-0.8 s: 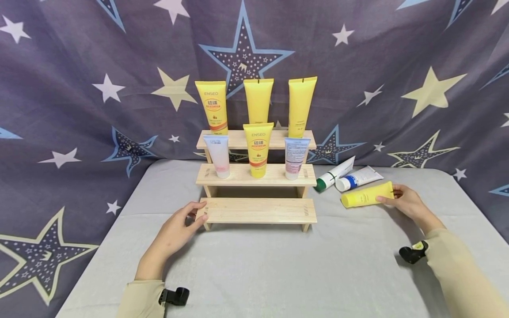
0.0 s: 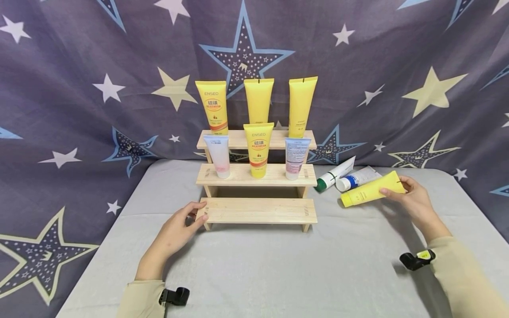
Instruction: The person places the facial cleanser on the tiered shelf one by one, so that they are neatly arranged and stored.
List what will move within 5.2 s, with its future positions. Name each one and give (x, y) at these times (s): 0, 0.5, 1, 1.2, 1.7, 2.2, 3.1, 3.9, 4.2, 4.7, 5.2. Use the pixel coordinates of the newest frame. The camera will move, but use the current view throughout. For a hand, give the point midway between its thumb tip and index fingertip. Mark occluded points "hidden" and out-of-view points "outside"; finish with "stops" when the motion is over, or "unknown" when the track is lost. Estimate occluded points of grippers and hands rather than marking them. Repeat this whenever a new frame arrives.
yellow cleanser tube: (372, 190) (370, 189) (366, 196) (364, 200) (357, 207) (344, 213) (300, 211) (269, 203) (259, 199) (244, 195) (234, 192)
right hand: (380, 183) (377, 181) (368, 184) (365, 187) (358, 194) (345, 200) (304, 198) (270, 191) (260, 187) (244, 183) (232, 180)

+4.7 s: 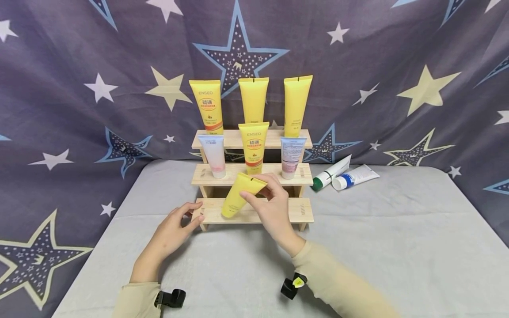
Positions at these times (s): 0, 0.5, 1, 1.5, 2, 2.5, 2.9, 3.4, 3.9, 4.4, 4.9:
yellow cleanser tube: (240, 195) (230, 192) (227, 192) (220, 191) stops
right hand: (240, 183) (227, 181) (220, 180) (214, 179) (211, 180) (227, 192) (246, 200) (284, 198) (319, 193) (342, 187) (349, 180)

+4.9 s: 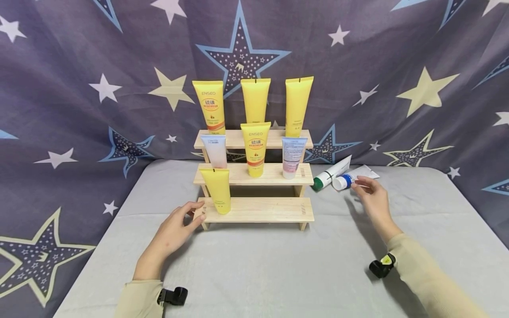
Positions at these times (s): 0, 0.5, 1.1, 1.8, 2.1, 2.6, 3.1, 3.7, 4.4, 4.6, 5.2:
white tube with blue band: (356, 177) (356, 177) (355, 177) (356, 178) (358, 180) (358, 182) (358, 184) (357, 189) (337, 201) (330, 199) (292, 193)
right hand: (349, 180) (355, 178) (357, 174) (356, 172) (358, 173) (353, 177) (350, 181) (355, 188) (335, 198) (327, 197) (289, 193)

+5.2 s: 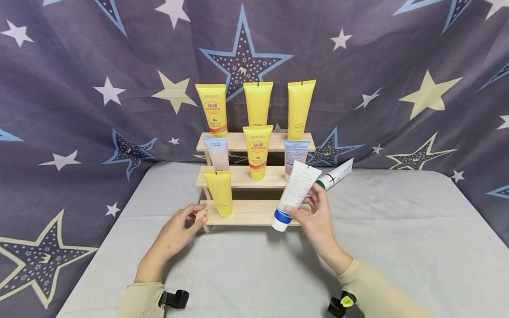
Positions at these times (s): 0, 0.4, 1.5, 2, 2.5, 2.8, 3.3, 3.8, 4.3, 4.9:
white tube with blue band: (294, 195) (277, 189) (252, 193) stops
right hand: (291, 195) (273, 187) (248, 194) (269, 201) (313, 194) (326, 186) (335, 175) (338, 171) (338, 168) (333, 172)

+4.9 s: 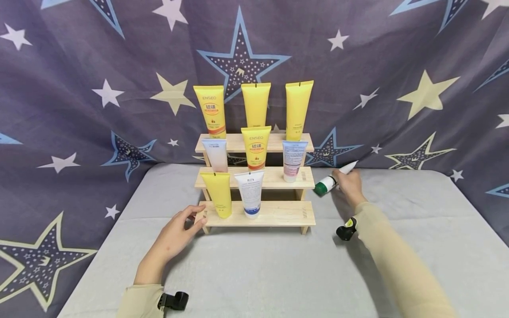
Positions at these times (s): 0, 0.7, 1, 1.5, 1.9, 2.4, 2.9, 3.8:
white tube with green cap: (335, 178) (343, 181) (346, 183) (349, 185) (345, 188) (328, 193) (303, 194) (290, 189)
right hand: (333, 173) (346, 174) (347, 176) (343, 182) (340, 184) (325, 186) (299, 187) (282, 185)

